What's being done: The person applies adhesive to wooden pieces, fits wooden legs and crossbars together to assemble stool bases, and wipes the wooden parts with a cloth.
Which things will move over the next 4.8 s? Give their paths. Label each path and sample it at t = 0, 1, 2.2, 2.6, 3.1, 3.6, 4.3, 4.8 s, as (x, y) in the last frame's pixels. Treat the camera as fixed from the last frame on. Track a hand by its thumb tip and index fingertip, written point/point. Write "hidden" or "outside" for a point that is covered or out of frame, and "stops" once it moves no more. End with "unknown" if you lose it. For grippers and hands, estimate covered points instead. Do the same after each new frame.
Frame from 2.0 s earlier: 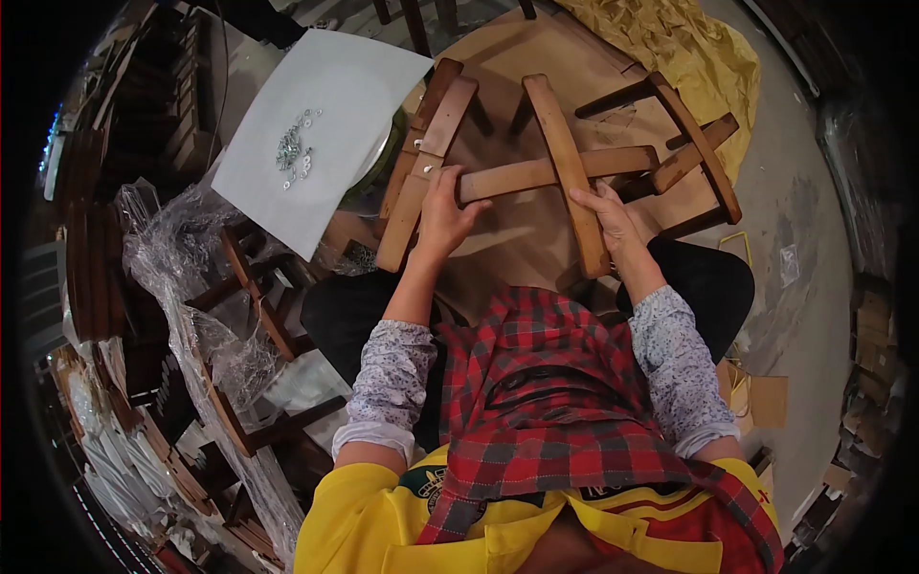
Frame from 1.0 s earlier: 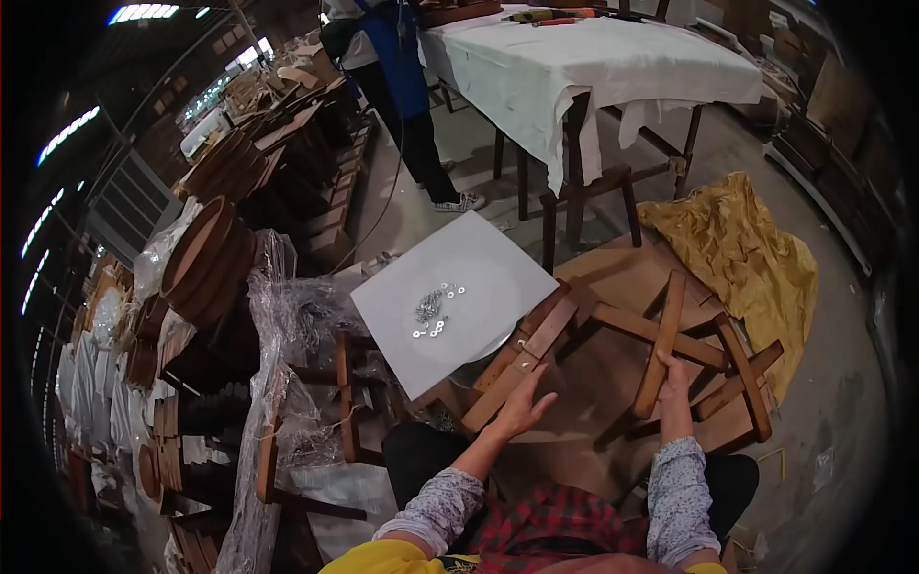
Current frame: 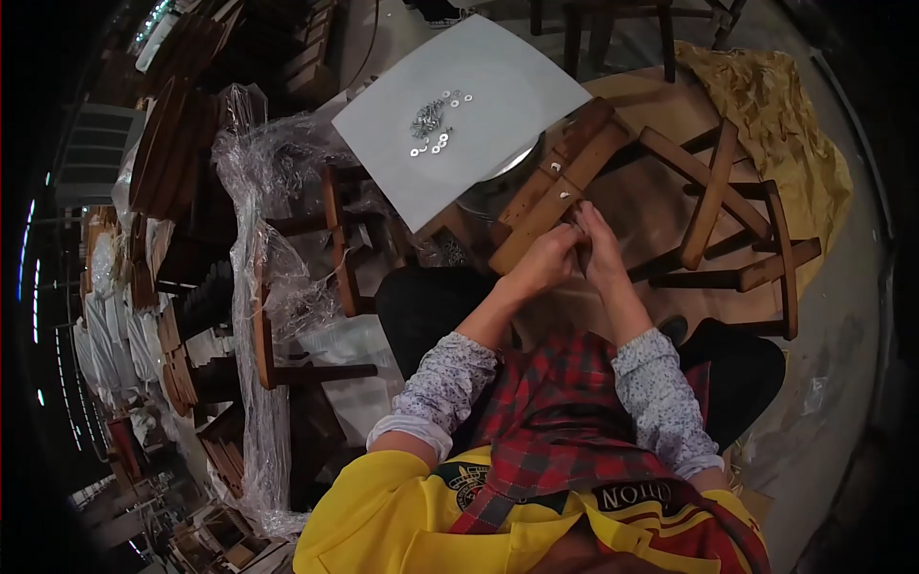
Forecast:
pair of notched wooden leg frames: (560, 179) (558, 184) (597, 156) (605, 144) (592, 127) (552, 94) hidden hidden
white sheet with washers: (457, 121) (457, 121) (505, 74) (511, 77) (526, 90) stops
left hand: (572, 252)/(587, 240) (540, 214)/(533, 214) (476, 115)/(474, 115) (485, 121)/(475, 122) (430, 112)/(402, 113) (471, 137)/(447, 123) (273, 460)/(302, 439) (203, 424)/(210, 418)
right hand: (583, 208)/(574, 199) (556, 214)/(582, 187) (589, 185)/(569, 174) (602, 159)/(580, 155) (608, 168)/(589, 161) (651, 205)/(653, 194) (354, 76)/(378, 60) (341, 7)/(362, 3)

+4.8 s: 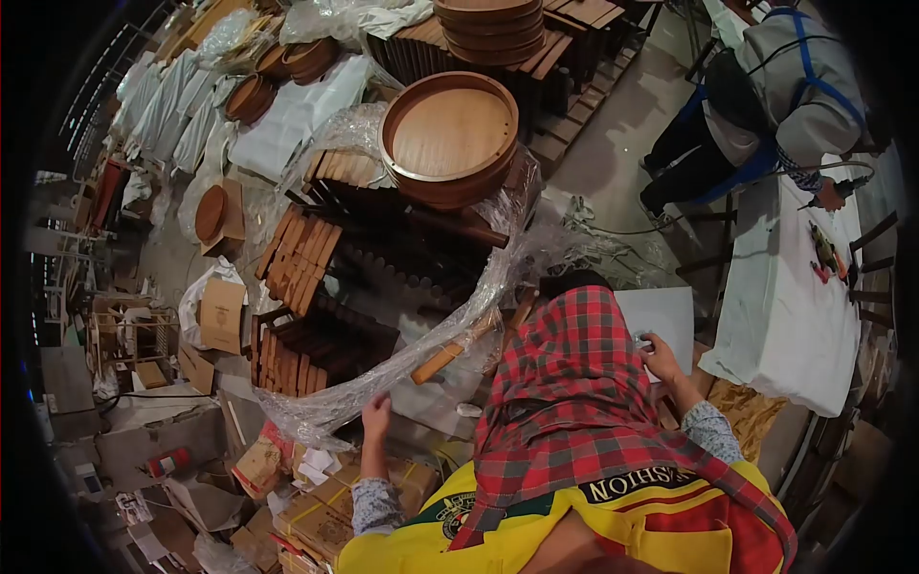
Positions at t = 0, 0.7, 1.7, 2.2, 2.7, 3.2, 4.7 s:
U-shaped wooden leg frame: (543, 55) (543, 55) (577, 49) (663, 70) (581, 264) (586, 398) (640, 450)
U-shaped wooden leg frame: (554, 59) (554, 59) (590, 52) (690, 70) (669, 248) (631, 400) (654, 468)
left hand: (387, 400)/(384, 393) (570, 170)/(565, 166) (558, 213)/(551, 209) (464, 334)/(457, 322) (476, 237)/(575, 174) (605, 440)/(603, 419) (624, 483)/(627, 470)
right hand: (637, 351)/(642, 336) (563, 69)/(561, 76) (575, 59)/(573, 61) (677, 105)/(663, 95) (633, 427)/(628, 362) (609, 437)/(587, 394) (715, 393)/(748, 384)

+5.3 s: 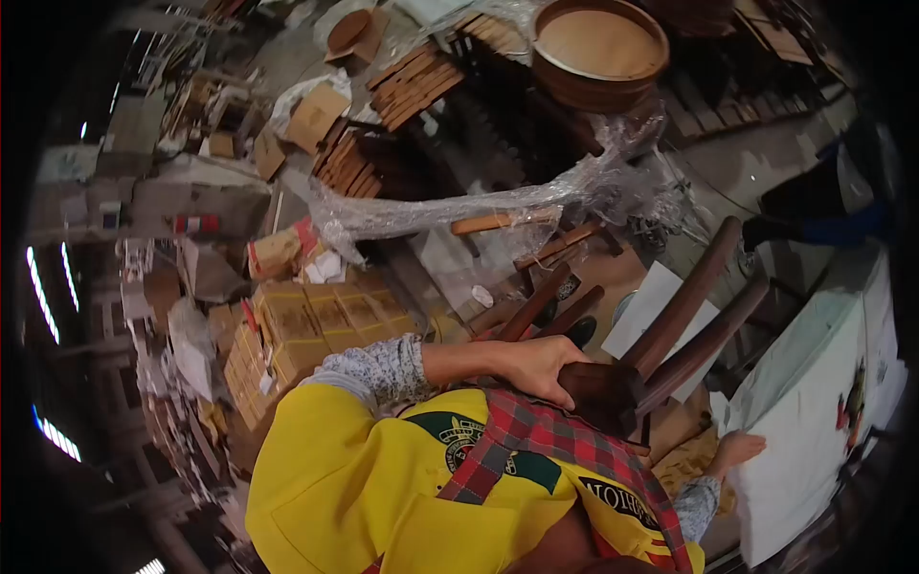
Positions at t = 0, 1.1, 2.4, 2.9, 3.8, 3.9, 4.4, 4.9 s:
U-shaped wooden leg frame: (596, 385) (500, 369) (596, 365) (618, 393) (606, 407) (606, 408) (585, 399) (572, 382)
U-shaped wooden leg frame: (617, 416) (528, 390) (599, 403) (615, 433) (622, 447) (622, 447) (604, 439) (586, 425)
left hand: (566, 409)/(588, 391) (490, 403)/(499, 378) (575, 407)/(578, 388) (587, 428)/(599, 405) (580, 439)/(605, 416) (578, 437)/(606, 414) (566, 431)/(583, 410) (552, 414)/(571, 394)
right hand: (748, 432)/(766, 437) (706, 362)/(724, 343) (740, 432)/(771, 439) (837, 399)/(864, 419) (822, 382)/(857, 388) (817, 383)/(853, 387) (798, 365)/(834, 364) (688, 371)/(706, 357)

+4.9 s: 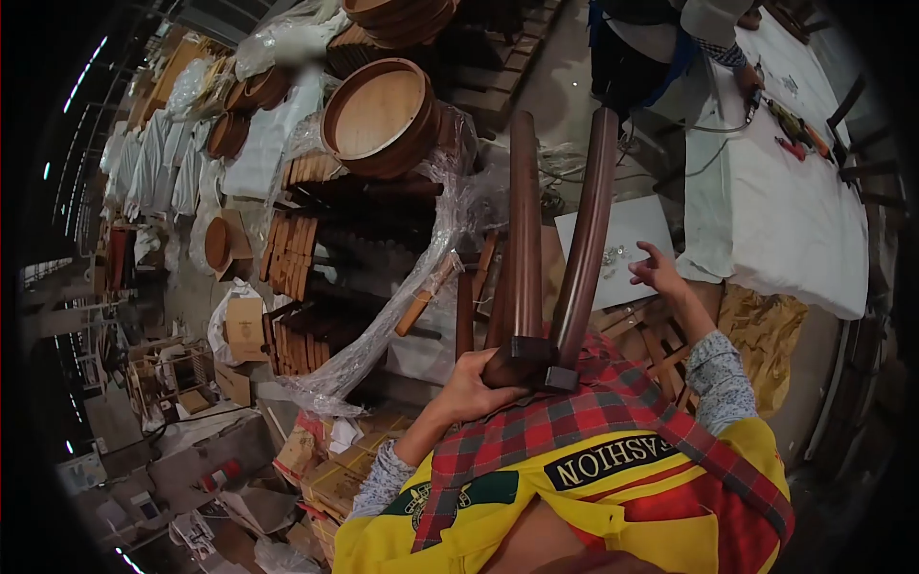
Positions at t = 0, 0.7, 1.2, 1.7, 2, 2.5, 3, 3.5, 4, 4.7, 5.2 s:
U-shaped wooden leg frame: (517, 359) (509, 356) (503, 358) (531, 357) (532, 363) (514, 377) (480, 379) (475, 368) (468, 304) (433, 265) (424, 259)
U-shaped wooden leg frame: (559, 377) (549, 374) (542, 374) (572, 370) (576, 376) (544, 385) (498, 391) (492, 378) (506, 306) (474, 255) (473, 256)
left hand: (525, 392)/(525, 367) (523, 389)/(520, 369) (519, 390)/(513, 370) (534, 393)/(533, 360) (534, 400)/(537, 362) (505, 400)/(509, 374) (474, 401)/(479, 379) (468, 390)/(474, 365) (468, 334)/(468, 309) (449, 296)/(442, 273) (446, 294)/(435, 264)
right hand: (631, 266)/(638, 242) (738, 210)/(681, 183) (760, 214)/(783, 222) (714, 233)/(740, 220) (634, 233)/(642, 214) (632, 321)/(629, 302) (627, 329)/(626, 312) (625, 319)/(623, 303) (610, 265)/(612, 247) (547, 18)/(571, 5) outside

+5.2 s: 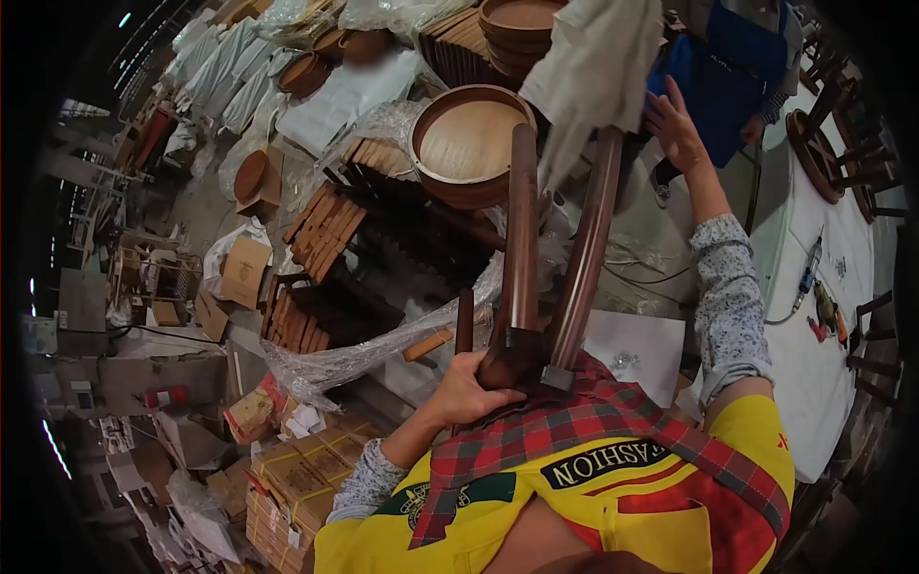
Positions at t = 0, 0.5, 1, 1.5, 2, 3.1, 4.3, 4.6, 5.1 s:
U-shaped wooden leg frame: (510, 359) (498, 337) (526, 247) (512, 396) (583, 223) (521, 407) (517, 398) (476, 332) (453, 273)
U-shaped wooden leg frame: (556, 376) (544, 355) (607, 243) (546, 435) (676, 248) (550, 441) (553, 422) (512, 368) (486, 270)
white wiping cloth: (596, 72) (663, 153) (573, 371) (717, 207) (520, 391) (691, 155) (590, 158) (583, 250) (539, 332)
left hand: (519, 399)/(518, 367) (515, 383)/(508, 349) (514, 391)/(513, 340) (510, 433)/(520, 403) (516, 422)/(524, 382) (511, 437)/(519, 411) (510, 426)/(521, 402) (497, 383)/(497, 351) (462, 213)/(458, 191)
right hand: (659, 95)/(663, 83) (652, 169)/(645, 134) (565, 332)/(545, 303) (738, 204)/(740, 179) (620, 378)/(561, 316) (718, 142)/(705, 121) (612, 151)/(604, 141) (614, 260)/(615, 240) (540, 371)/(511, 334)

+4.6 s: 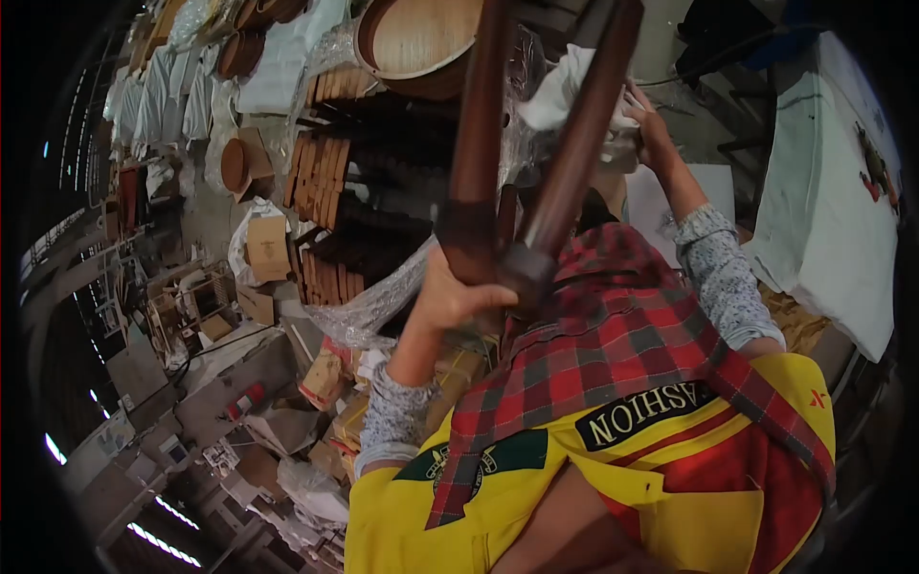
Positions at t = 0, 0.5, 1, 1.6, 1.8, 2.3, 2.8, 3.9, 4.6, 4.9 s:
U-shaped wooden leg frame: (468, 241) (414, 183) (326, 257) (388, 153) (385, 157) (350, 171) (367, 189) (475, 231) (592, 294) (617, 292)
U-shaped wooden leg frame: (526, 273) (454, 164) (346, 204) (400, 95) (399, 102) (373, 104) (394, 136) (521, 212) (756, 418) (716, 516)
white wiping cloth: (574, 100) (550, 218) (579, 146) (617, 134) (607, 166) (669, 157) (623, 141) (865, 303) hidden hidden
left hand: (511, 297)/(502, 256) (390, 112)/(382, 88) (198, 186)/(218, 163) (277, 133)/(300, 121) (256, 137)/(283, 122) (215, 145)/(242, 125) (244, 117)/(276, 103) (429, 163)/(431, 133) (583, 221)/(594, 235) (613, 222)/(619, 243)
right hand: (625, 107)/(619, 83) (572, 257)/(524, 223) (590, 174)/(581, 152) (499, 176)/(518, 124) (512, 180)/(523, 151) (630, 155)/(640, 134) (575, 178)/(582, 149) (607, 298)/(640, 203) (710, 441)/(743, 430) (686, 509)/(698, 513)

